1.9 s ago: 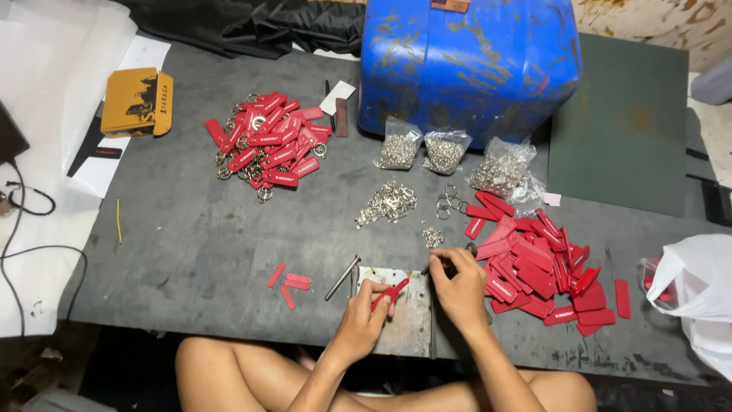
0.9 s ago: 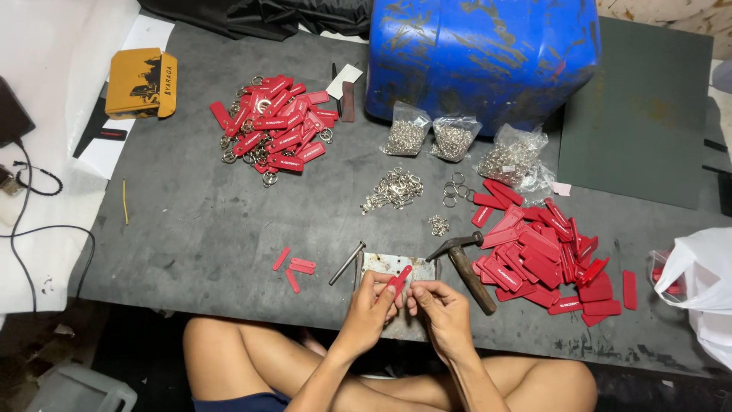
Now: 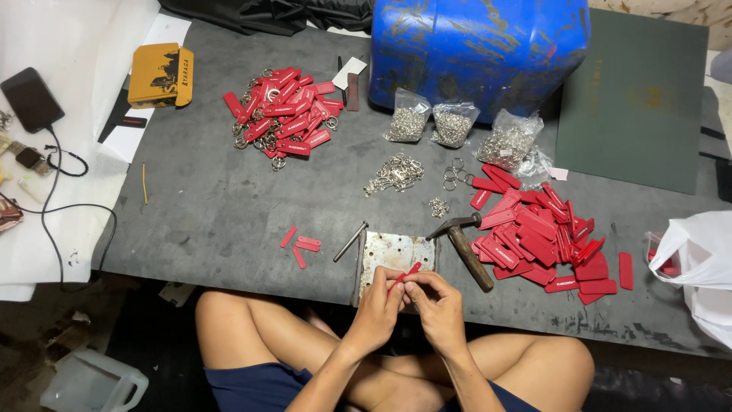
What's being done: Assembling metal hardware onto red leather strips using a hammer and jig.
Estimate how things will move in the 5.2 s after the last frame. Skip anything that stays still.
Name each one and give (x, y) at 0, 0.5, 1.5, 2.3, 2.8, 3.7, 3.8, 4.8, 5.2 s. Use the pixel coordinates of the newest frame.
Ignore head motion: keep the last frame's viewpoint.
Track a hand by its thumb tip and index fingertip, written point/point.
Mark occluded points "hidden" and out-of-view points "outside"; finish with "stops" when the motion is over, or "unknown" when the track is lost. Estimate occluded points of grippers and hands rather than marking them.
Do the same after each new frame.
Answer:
red leather tag with strap: (404, 277) (407, 281) (388, 265) (394, 269) (392, 265) (393, 261) (393, 259) (388, 261) (403, 285)
metal key ring: hidden hidden hidden hidden hidden (436, 178) (435, 177) (431, 244) hidden
left hand: (401, 287)/(403, 281) (402, 288)/(403, 273) (385, 267)/(391, 269) (388, 273)/(393, 268) (387, 269)/(390, 266) (389, 264)/(391, 263) (388, 264)/(390, 262) (383, 263)/(391, 266) (397, 288)/(404, 294)
right hand: (406, 288)/(404, 283) (416, 286)/(425, 265) (427, 246)/(423, 240) (458, 189)/(456, 174) (468, 191)/(455, 168) (457, 198)/(436, 177) (456, 195)/(439, 177) (437, 240)/(433, 238) (416, 288)/(408, 280)

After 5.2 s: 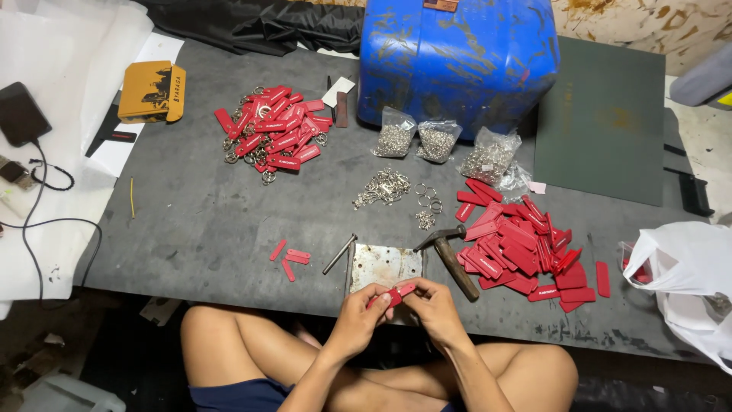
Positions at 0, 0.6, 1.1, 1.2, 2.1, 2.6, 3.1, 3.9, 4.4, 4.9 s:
red leather tag with strap: (392, 296) (375, 272) (374, 273) (374, 272) (384, 289) (387, 295) (390, 298) (393, 306) stops
metal key ring: hidden hidden hidden hidden (413, 272) (411, 283) hidden hidden (419, 304) (421, 302)
left hand: (387, 299)/(394, 304) (372, 274)/(378, 273) (370, 276)/(376, 274) (371, 275)/(375, 273) (380, 291)/(386, 291) (385, 297)/(393, 298) (388, 300)/(394, 301) (386, 305)/(388, 316) (393, 309)/(393, 323) (391, 309)/(391, 318)
right hand: (405, 299)/(397, 291) (398, 214)/(401, 211) (394, 203)/(399, 201) (395, 206)/(396, 202) (417, 277)/(412, 273) (419, 283)/(413, 282) (418, 285)/(413, 287) (398, 309)/(400, 302) stops

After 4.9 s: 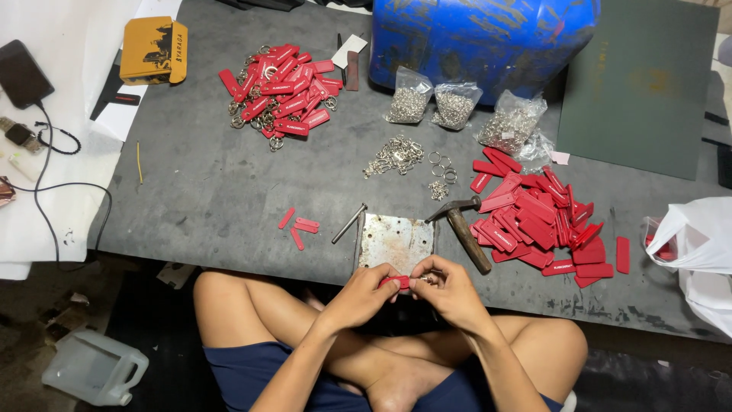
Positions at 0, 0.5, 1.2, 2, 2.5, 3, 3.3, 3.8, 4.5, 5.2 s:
metal key ring: (429, 278) (426, 278) hidden hidden hidden (416, 267) (417, 270) (418, 270) hidden hidden
left hand: (397, 285)/(397, 294) (396, 283)/(395, 289) (387, 267)/(381, 267) (388, 266)/(382, 268) (389, 267)/(383, 268) stops
right hand: (408, 287)/(411, 276) (413, 285)/(412, 274) (401, 267)/(400, 267) (403, 269)/(406, 265) (402, 267)/(406, 265) (394, 219)/(395, 217) (373, 182)/(377, 179) (372, 186)/(371, 181) (407, 251)/(406, 249) (405, 269)/(406, 266)

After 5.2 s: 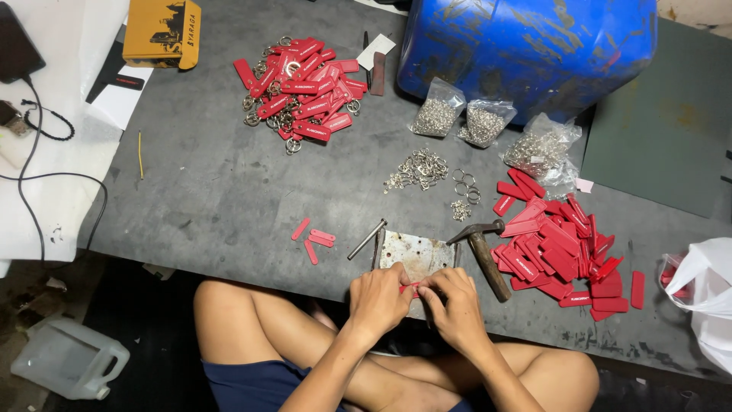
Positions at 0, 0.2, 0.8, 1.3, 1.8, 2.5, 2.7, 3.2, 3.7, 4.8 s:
left hand: (408, 288)/(400, 285) (407, 288)/(400, 284) (410, 289)/(402, 289) (408, 288)/(400, 284) (408, 287)/(401, 285) (407, 285)/(404, 284) (410, 287)/(407, 281) (413, 293)/(410, 288) (410, 290)/(413, 280) (385, 249)/(386, 245)

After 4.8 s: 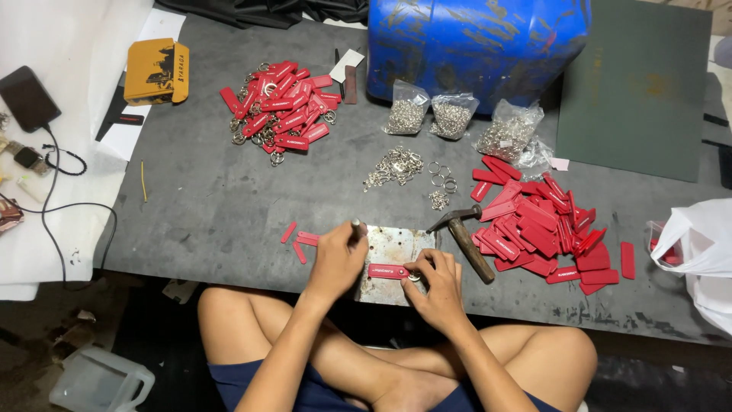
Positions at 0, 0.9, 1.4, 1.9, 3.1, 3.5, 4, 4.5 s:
red leather tag with strap: (388, 271) (393, 276) hidden hidden (387, 269) (404, 274) (409, 288) (406, 295)
wooden-handled hammer: (465, 243) (465, 243) (459, 237) (447, 284) (460, 231) stops
metal punch rod: (356, 230) (402, 268) (402, 268) hidden (358, 215) (356, 229) stops
left hand: (364, 240)/(365, 237) (397, 266)/(405, 271) (396, 266)/(403, 270) (388, 272)/(400, 263) (362, 223)/(355, 217) (407, 278)/(402, 270) (408, 293)/(415, 287) (407, 300)/(414, 290)
right hand: (401, 281)/(405, 269) (403, 278)/(408, 272) (456, 247)/(470, 239) (441, 308)/(449, 277) (454, 249)/(468, 229) (416, 274)/(416, 271) (434, 279)/(430, 262) (432, 287)/(423, 272)

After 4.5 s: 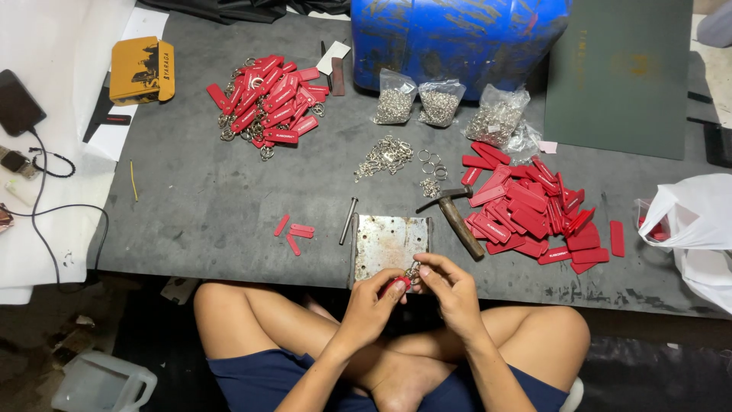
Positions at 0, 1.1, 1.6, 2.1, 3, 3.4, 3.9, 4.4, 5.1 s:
metal key ring: (414, 272) (417, 290) (409, 281) (415, 280) stops
left hand: (401, 287)/(407, 277) (403, 296)/(408, 288) (399, 291)/(402, 292) (403, 287)/(410, 297) (400, 289)/(405, 300) (399, 283)/(402, 283) (399, 279)/(402, 281) (402, 286)/(406, 294) (403, 284)/(407, 291)
right hand: (425, 274)/(417, 259) (423, 286)/(422, 278) (415, 282)/(413, 276) (423, 276)/(418, 278) (421, 280)/(415, 278) (419, 273)/(415, 274) (417, 276)/(417, 276) stops

